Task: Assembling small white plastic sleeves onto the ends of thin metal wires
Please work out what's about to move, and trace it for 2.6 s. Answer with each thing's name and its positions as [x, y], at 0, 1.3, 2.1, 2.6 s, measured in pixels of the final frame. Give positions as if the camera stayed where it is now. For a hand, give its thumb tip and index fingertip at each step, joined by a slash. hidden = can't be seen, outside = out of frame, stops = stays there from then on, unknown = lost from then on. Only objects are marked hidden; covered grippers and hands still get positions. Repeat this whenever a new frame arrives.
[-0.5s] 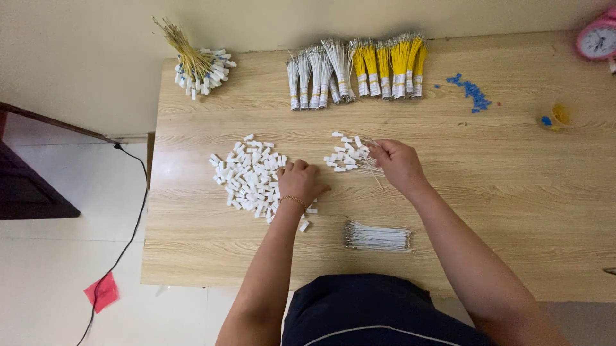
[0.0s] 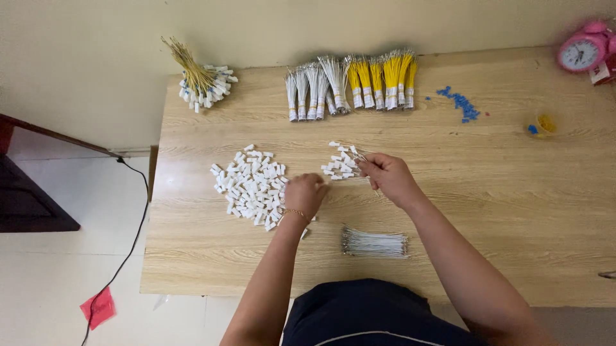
left hand: [327, 187]/[322, 181] [342, 161]/[340, 156] [338, 159]/[339, 155] [343, 159]/[344, 155]

